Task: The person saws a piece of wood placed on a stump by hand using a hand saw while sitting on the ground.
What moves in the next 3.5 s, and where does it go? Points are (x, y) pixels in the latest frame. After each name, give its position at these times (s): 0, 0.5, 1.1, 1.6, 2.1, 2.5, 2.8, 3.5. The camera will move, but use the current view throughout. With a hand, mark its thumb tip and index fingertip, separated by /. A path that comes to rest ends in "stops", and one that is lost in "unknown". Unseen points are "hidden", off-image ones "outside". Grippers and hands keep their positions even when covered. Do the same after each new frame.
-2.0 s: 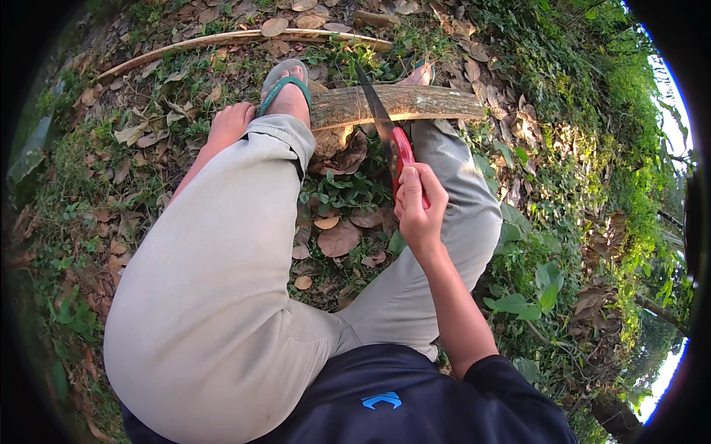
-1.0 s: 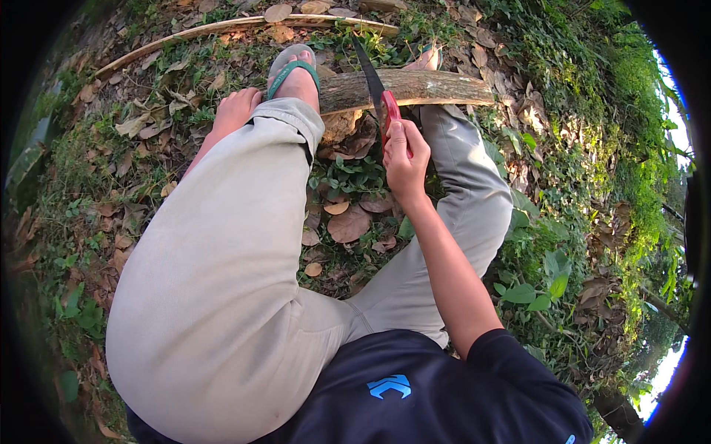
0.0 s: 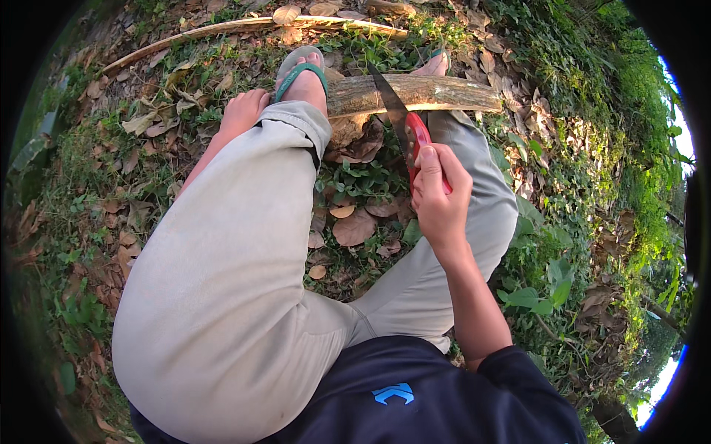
hand saw with red handle: (409, 128) (402, 118) (433, 123) (419, 129) (399, 89) (400, 114) (398, 99) (405, 101)
right hand: (425, 146)/(414, 159) (420, 142)/(409, 151) (454, 147)/(441, 155) (441, 164)/(429, 172) (406, 80)/(399, 94) (419, 136)/(410, 148) (413, 104)/(408, 104) (410, 157)/(406, 158)

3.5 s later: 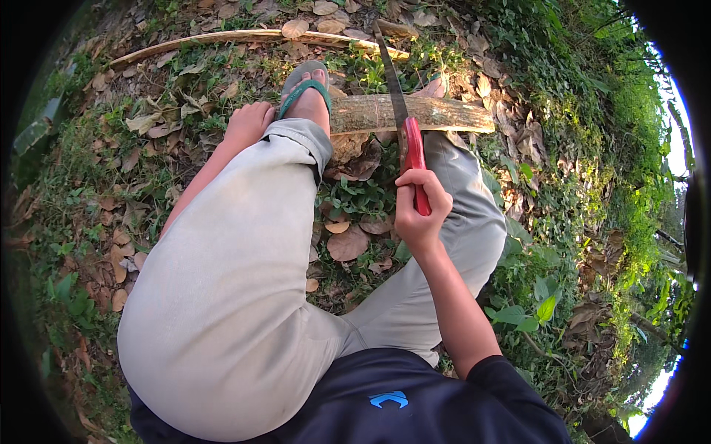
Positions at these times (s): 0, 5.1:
hand saw with red handle: (405, 125) (391, 114)
right hand: (407, 178)/(404, 180) (386, 159)/(386, 160)

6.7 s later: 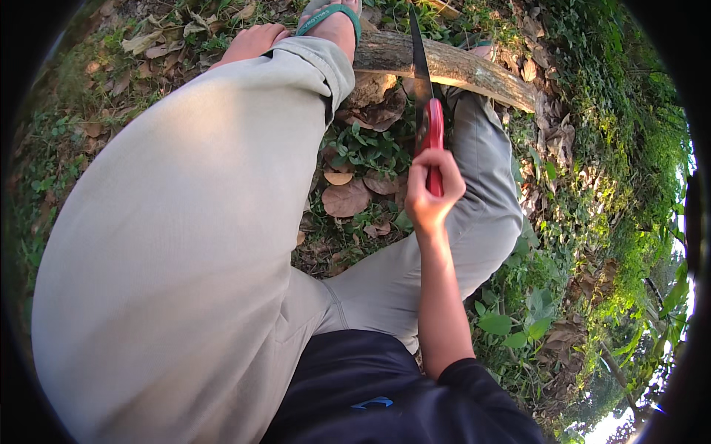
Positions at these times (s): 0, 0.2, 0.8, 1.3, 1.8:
hand saw with red handle: (427, 104) (430, 60) (429, 94) (427, 99) (425, 63)
right hand: (417, 151)/(417, 151) (428, 103)/(428, 103) (419, 146)/(419, 146) (425, 143)/(424, 144) (428, 96)/(429, 98)

